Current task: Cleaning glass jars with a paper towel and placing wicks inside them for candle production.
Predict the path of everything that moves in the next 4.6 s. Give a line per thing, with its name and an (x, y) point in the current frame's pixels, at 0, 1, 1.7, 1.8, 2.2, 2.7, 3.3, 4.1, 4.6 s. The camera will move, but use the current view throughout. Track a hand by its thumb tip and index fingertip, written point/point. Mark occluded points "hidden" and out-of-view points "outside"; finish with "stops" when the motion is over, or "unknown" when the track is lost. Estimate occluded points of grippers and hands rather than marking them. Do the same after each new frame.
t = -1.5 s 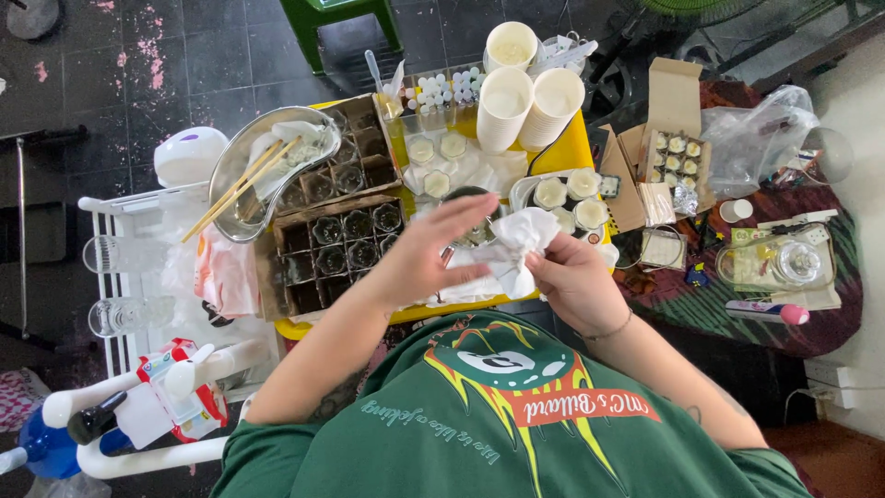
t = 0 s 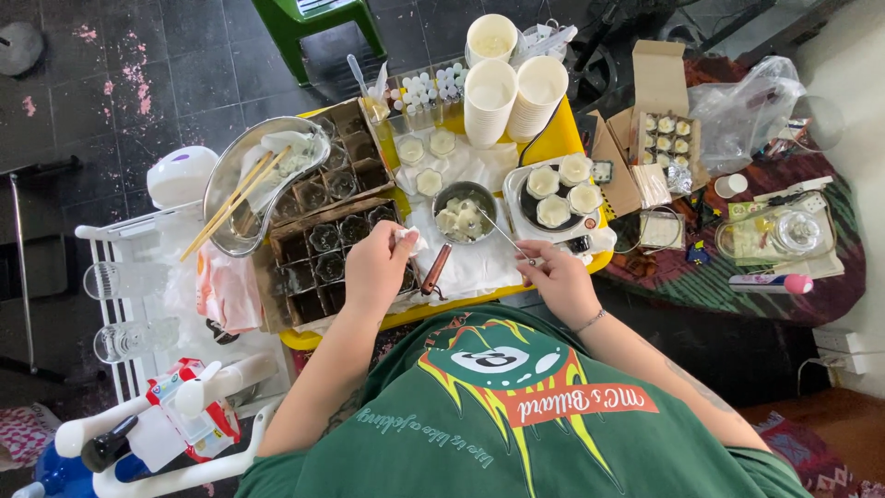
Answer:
long thin metal spoon: (506, 237) (504, 239) (508, 213) (503, 212) (497, 204) (499, 199) (500, 201) (527, 204) (526, 212)
left hand: (413, 234)/(405, 236) (425, 241)/(415, 239) (489, 219)/(486, 212) (482, 217)/(480, 210) (468, 221)/(473, 212) (469, 230)/(469, 222) (468, 232)/(470, 226) (410, 187)/(426, 174) (417, 219)/(441, 221)
right hand: (521, 270)/(518, 246) (535, 270)/(515, 266) (517, 210)/(506, 210) (513, 211)/(499, 210) (510, 197)/(503, 199) (515, 184)/(509, 191) (521, 187)/(511, 191) (558, 189)/(554, 197) (558, 197)/(556, 203)

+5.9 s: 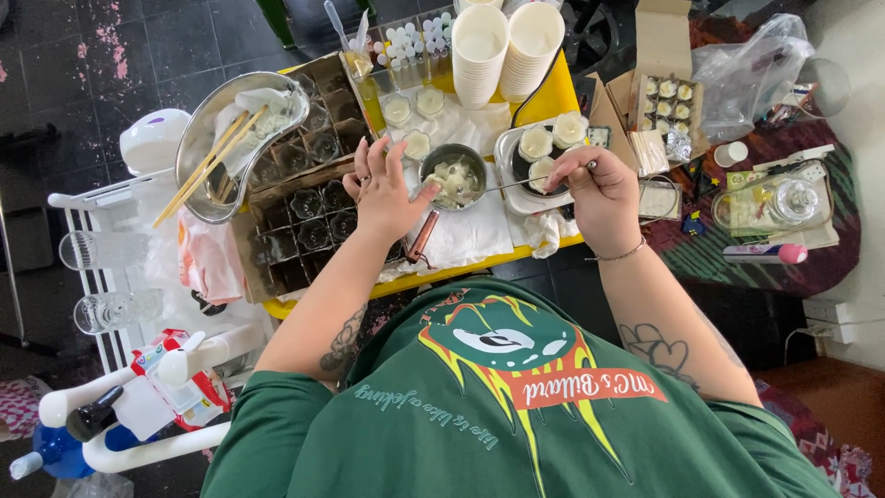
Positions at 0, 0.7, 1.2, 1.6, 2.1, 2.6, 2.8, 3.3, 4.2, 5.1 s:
long thin metal spoon: (532, 180) (539, 173) (542, 191) (535, 199) (536, 196) (551, 183) (528, 197) (254, 264) (271, 265) (281, 240)
left hand: (435, 189)/(402, 144) (430, 208)/(381, 137) (320, 242)/(419, 173) (418, 205)/(413, 179) (404, 211)/(407, 215) (403, 221)/(397, 211) (348, 247)/(338, 234) (235, 286)/(216, 277) (249, 288)/(234, 272) (250, 287)/(235, 271)
right hand: (567, 168)/(563, 173) (580, 163)/(574, 168) (593, 183)/(588, 189) (588, 187)/(581, 193) (582, 182)/(576, 188) (614, 172)/(602, 168) (573, 181)/(575, 176) (270, 257)/(266, 263) (294, 260)/(287, 266) (302, 229)/(299, 239)

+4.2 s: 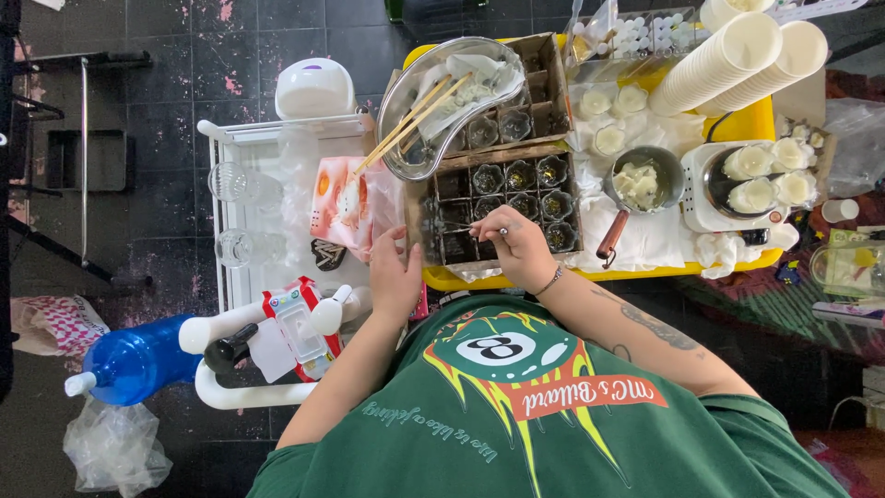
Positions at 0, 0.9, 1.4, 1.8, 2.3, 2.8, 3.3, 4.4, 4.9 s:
long thin metal spoon: (467, 230) (477, 207) (472, 212) (477, 214) (484, 209) (574, 186) (691, 276) (756, 251) (749, 220)
left hand: (416, 247)/(402, 228) (418, 247)/(403, 227) (416, 246)/(401, 227) (416, 246)/(403, 226) (417, 245)/(403, 225) (416, 241)/(402, 223) (458, 223)/(441, 206) (552, 236)/(539, 220) (555, 235)/(543, 220)
right hand: (490, 229)/(487, 234) (504, 200)/(496, 209) (495, 213)/(490, 221) (497, 212)/(492, 220) (511, 185)/(503, 196) (649, 173)/(629, 180) (682, 287)/(685, 283) (785, 283)/(779, 287) (803, 236)/(790, 230)

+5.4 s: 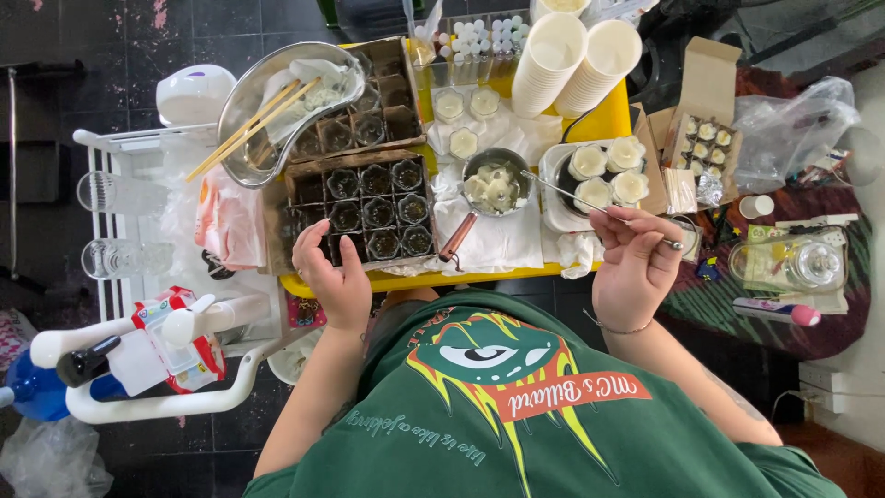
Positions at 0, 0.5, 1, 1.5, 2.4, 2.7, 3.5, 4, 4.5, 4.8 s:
long thin metal spoon: (597, 209) (313, 258) (313, 245) (317, 265) (329, 246) (337, 237) (327, 253) (322, 255) (318, 270) (322, 248)
left hand: (345, 239)/(326, 225) (245, 267)/(234, 255) (253, 267)/(250, 257) (271, 265)/(266, 253) (262, 259)/(255, 245) stops
right hand: (652, 234)/(637, 225) (338, 256)/(337, 261) (343, 238)/(342, 246) (349, 275)/(327, 272) (344, 249)/(334, 246) (346, 236)/(338, 237) (347, 250)/(329, 248) (333, 256)/(322, 256) (345, 269)/(325, 276) (338, 252)/(331, 254)

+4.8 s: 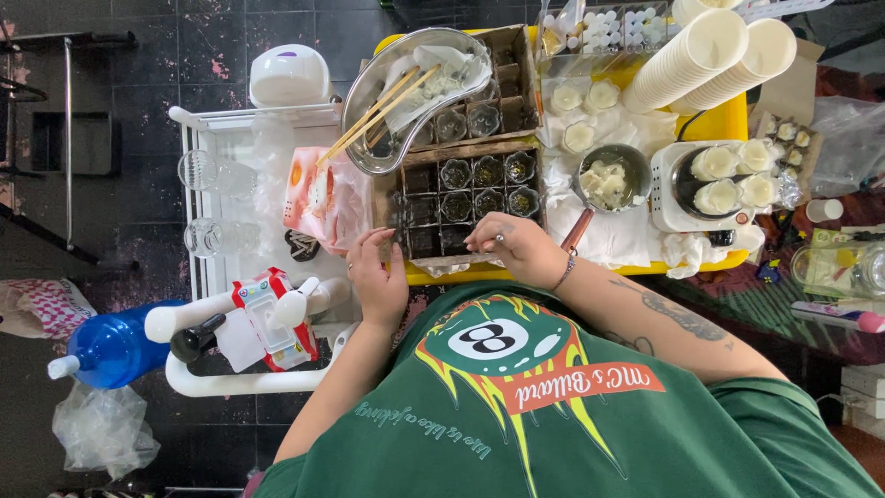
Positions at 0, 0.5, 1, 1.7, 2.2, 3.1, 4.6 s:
long thin metal spoon: (473, 241) (468, 246) (503, 211) (668, 208) (698, 215) (710, 213) (435, 220)
left hand: (395, 247)/(389, 233) (397, 248)/(391, 235) (398, 248)/(393, 233) (428, 224)/(426, 212) (435, 223)/(432, 210) (417, 225)/(413, 213) (400, 256)/(394, 240)
right hand: (487, 245)/(485, 247) (488, 244)/(474, 242) (526, 195)/(518, 206) (746, 243)/(716, 241) (758, 237)/(727, 237) (797, 229)/(754, 222) (448, 230)/(448, 228)

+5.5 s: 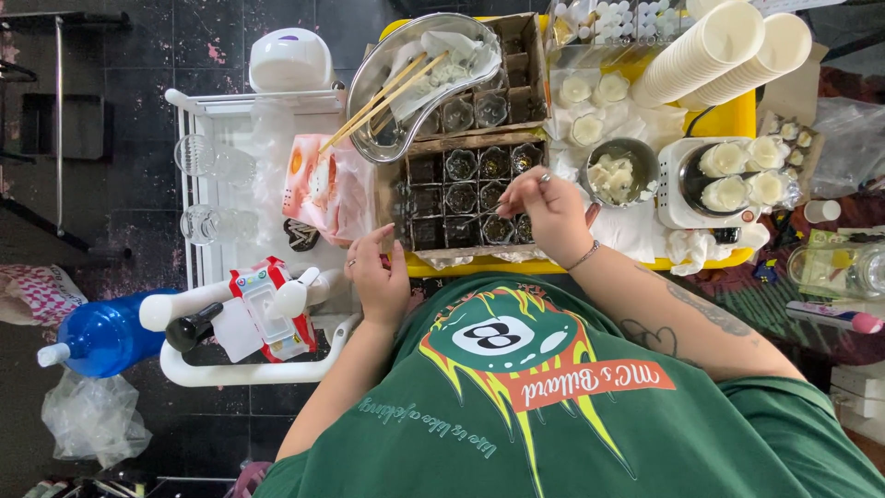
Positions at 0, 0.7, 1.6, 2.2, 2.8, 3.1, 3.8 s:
long thin metal spoon: (517, 198) (489, 269) (497, 272) (486, 270) (499, 256) (495, 255) (522, 217)
right hand: (527, 179)/(518, 191) (488, 268)/(489, 269) (489, 271)/(488, 263) (491, 274)/(478, 265) (499, 262)/(494, 260) (498, 258)/(492, 256) (523, 213)/(523, 221)

